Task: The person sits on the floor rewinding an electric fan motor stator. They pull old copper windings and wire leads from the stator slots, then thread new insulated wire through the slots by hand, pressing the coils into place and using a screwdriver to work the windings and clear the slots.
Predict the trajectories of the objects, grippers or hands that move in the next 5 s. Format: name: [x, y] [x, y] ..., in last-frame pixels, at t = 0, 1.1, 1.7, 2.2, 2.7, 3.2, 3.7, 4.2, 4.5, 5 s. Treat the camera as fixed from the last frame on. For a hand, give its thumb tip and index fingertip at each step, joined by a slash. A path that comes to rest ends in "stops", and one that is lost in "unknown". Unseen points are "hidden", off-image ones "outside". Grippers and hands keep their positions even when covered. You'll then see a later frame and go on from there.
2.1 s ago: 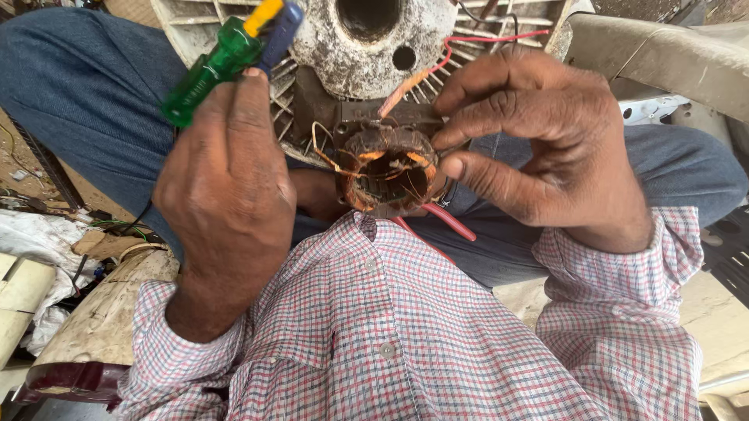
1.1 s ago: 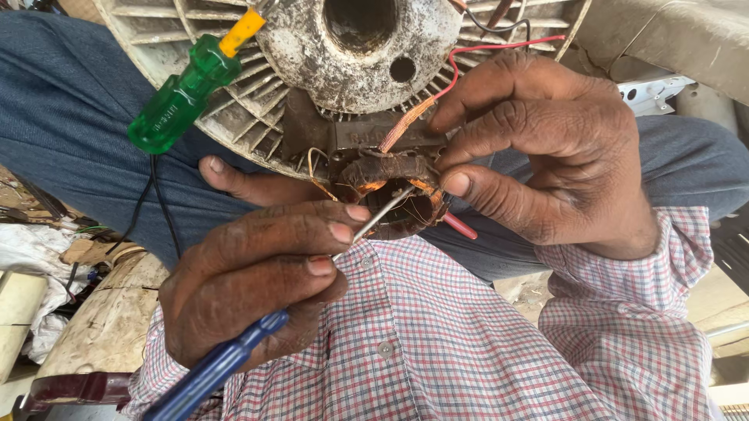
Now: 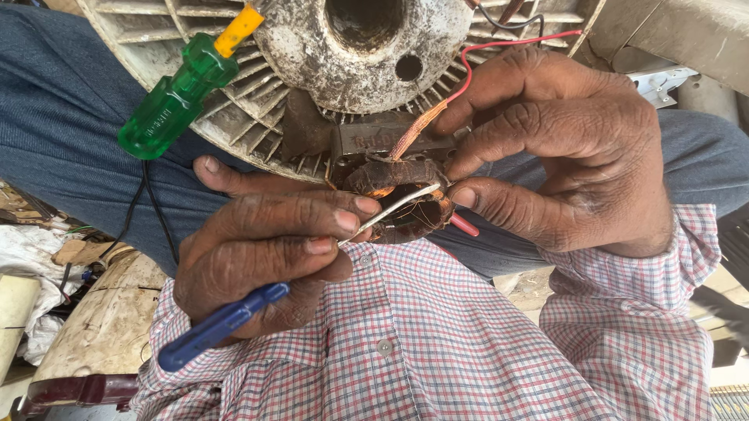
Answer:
blue-handled screwdriver: [269, 296] [265, 300] [272, 304] [271, 314] [209, 342] [236, 371] [284, 250] [314, 221] [278, 223] [312, 290]
motor stator with copper windings: [396, 185] [393, 185] [393, 185] [391, 187] [385, 195] [389, 205] [384, 207] [388, 200] [389, 205] [393, 220]
left hand: [351, 269]/[324, 243] [344, 265]/[315, 240] [350, 267]/[317, 246] [349, 284]/[309, 258] [271, 299]/[241, 275] [272, 351]/[276, 303] [285, 223]/[246, 203] [347, 181]/[310, 145] [325, 202]/[284, 148] [362, 254]/[313, 214]
right hand: [459, 206]/[459, 169] [461, 205]/[460, 170] [461, 203]/[461, 167] [461, 204]/[463, 166] [464, 196]/[467, 161] [464, 198]/[470, 165] [465, 193]/[472, 155] [471, 192]/[478, 154] [473, 195]/[476, 157] [471, 222]/[487, 176]

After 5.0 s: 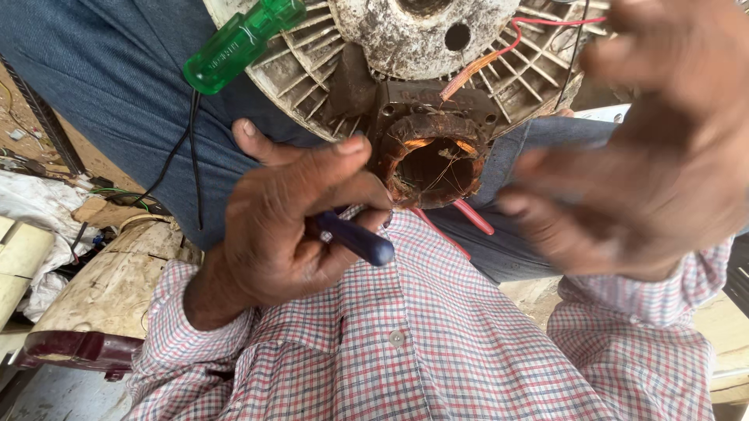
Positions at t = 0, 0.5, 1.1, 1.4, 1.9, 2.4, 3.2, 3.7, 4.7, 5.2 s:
blue-handled screwdriver: [339, 228] [367, 243] [452, 219] [443, 214] [394, 246] [190, 272] [289, 262] [286, 240] [393, 33] [366, 23]
motor stator with copper windings: [433, 152] [438, 152] [445, 136] [440, 137] [443, 171] [429, 202] [399, 173] [399, 173] [418, 157] [417, 160]
left hand: [388, 208]/[356, 141] [409, 236]/[384, 172] [439, 171]/[442, 154] [430, 163]/[428, 155] [385, 207]/[384, 171] [247, 237]/[243, 217] [363, 208]/[327, 220] [368, 198]/[331, 203] [442, 80]/[424, 55] [437, 97]/[423, 70]
right hand: [499, 187]/[521, 136] [433, 209]/[436, 190] [461, 224]/[455, 180] [459, 217]/[460, 182] [467, 212]/[465, 178] [478, 205]/[470, 193] [435, 237]/[549, 112] [442, 176]/[481, 109] [437, 149]/[455, 123] [559, 61]/[586, 46]

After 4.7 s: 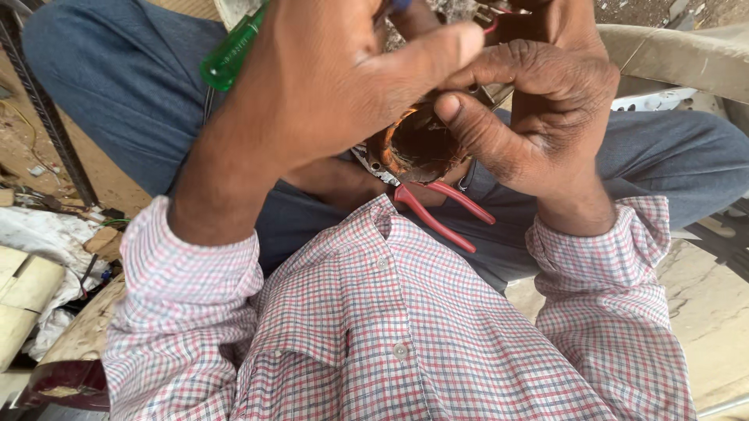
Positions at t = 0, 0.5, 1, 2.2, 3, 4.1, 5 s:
blue-handled screwdriver: [396, 6] [372, 1] outside [363, 13] [355, 14] [284, 216] [369, 224]
red lead wire with orange sleeve: [464, 33] [466, 30] outside [445, 8] [457, 27] [470, 71] [469, 56]
left hand: [441, 42]/[423, 25] [438, 61]/[423, 43] [422, 29]/[407, 6] [419, 83]/outside [413, 85]/outside [336, 207]/[312, 180] [419, 180]/[397, 174]
right hand: [442, 108]/[456, 82] [540, 30]/[561, 10] outside [454, 83]/[456, 80] [457, 104]/[455, 93] [487, 103]/[476, 86] [480, 93]/[477, 77]

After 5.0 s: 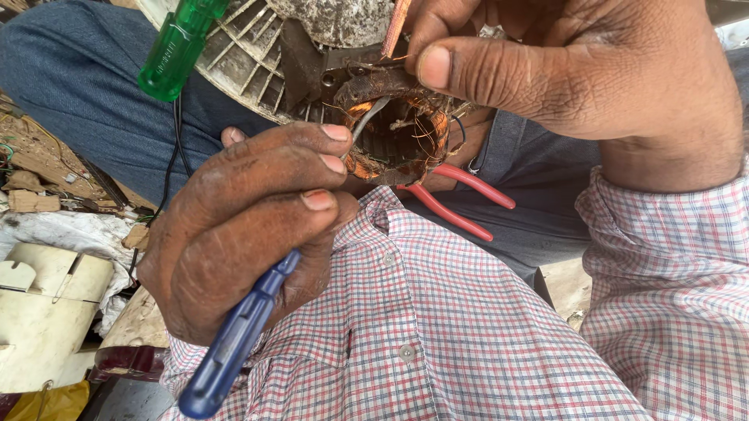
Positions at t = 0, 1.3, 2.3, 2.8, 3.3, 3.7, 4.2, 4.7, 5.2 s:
blue-handled screwdriver: [281, 267] [248, 256] [198, 257] [193, 222] [157, 208] [138, 203] [77, 278] [223, 272] [192, 233]
red lead wire with orange sleeve: [400, 16] [393, 28] [393, 26] outside stops
left hand: [359, 195]/[311, 200] [340, 199]/[275, 190] [297, 217]/[247, 192] [281, 193]/[234, 176] [251, 188]/[203, 164] [226, 182]/[193, 152] [194, 266]/[157, 225] [316, 234]/[245, 219] [281, 213]/[234, 185]
right hand: [431, 67]/[428, 43] [433, 69]/[425, 51] [416, 74]/[419, 64] [390, 177]/[398, 142] [363, 174]/[374, 113] [356, 171]/[372, 116] [424, 166]/[438, 138] [390, 181]/[406, 129] [371, 173]/[384, 115]

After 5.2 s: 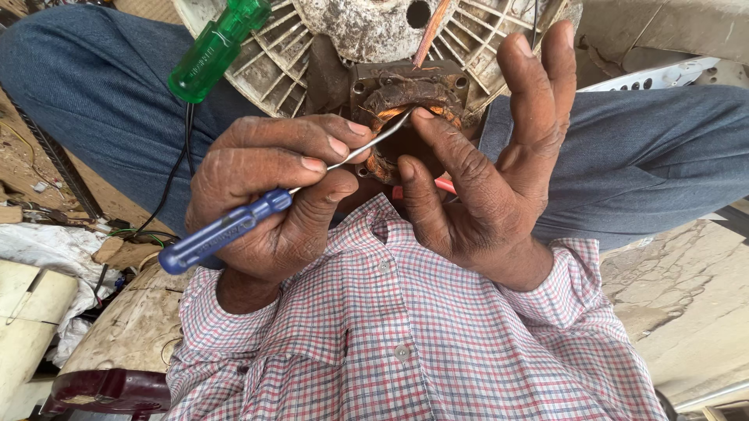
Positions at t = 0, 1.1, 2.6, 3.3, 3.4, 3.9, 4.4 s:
blue-handled screwdriver: [276, 201] [276, 212] [357, 258] [377, 261] [376, 258] [346, 311] [361, 285]
left hand: [348, 188]/[314, 162] [353, 194]/[313, 168] [403, 229]/[380, 230] [412, 218]/[409, 221] [401, 219]/[405, 216] [387, 263]/[375, 281] [395, 236]/[398, 233]
right hand: [403, 166]/[420, 118] [397, 166]/[420, 122] [639, 40]/[641, 44] [631, 30]/[620, 37] [630, 21]/[623, 40] [614, 43]/[670, 27] [539, 109]/[560, 100]

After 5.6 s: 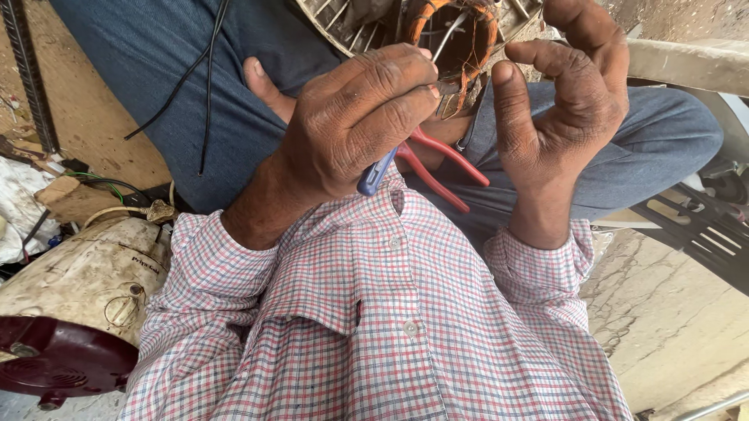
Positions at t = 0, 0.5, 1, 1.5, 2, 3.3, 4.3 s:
blue-handled screwdriver: [382, 166] [385, 168] [247, 70] hidden hidden hidden hidden
left hand: [425, 125]/[429, 96] [431, 121]/[429, 98] [306, 92]/[263, 53] [345, 111]/[330, 85] [425, 64]/[443, 41] [430, 44]/[436, 42] [412, 62]/[447, 37]
right hand: [493, 64]/[512, 49] [497, 61]/[516, 46] [447, 177]/[463, 154] [410, 171]/[429, 154] [434, 178]/[458, 150] [427, 106]/outside [465, 116]/outside

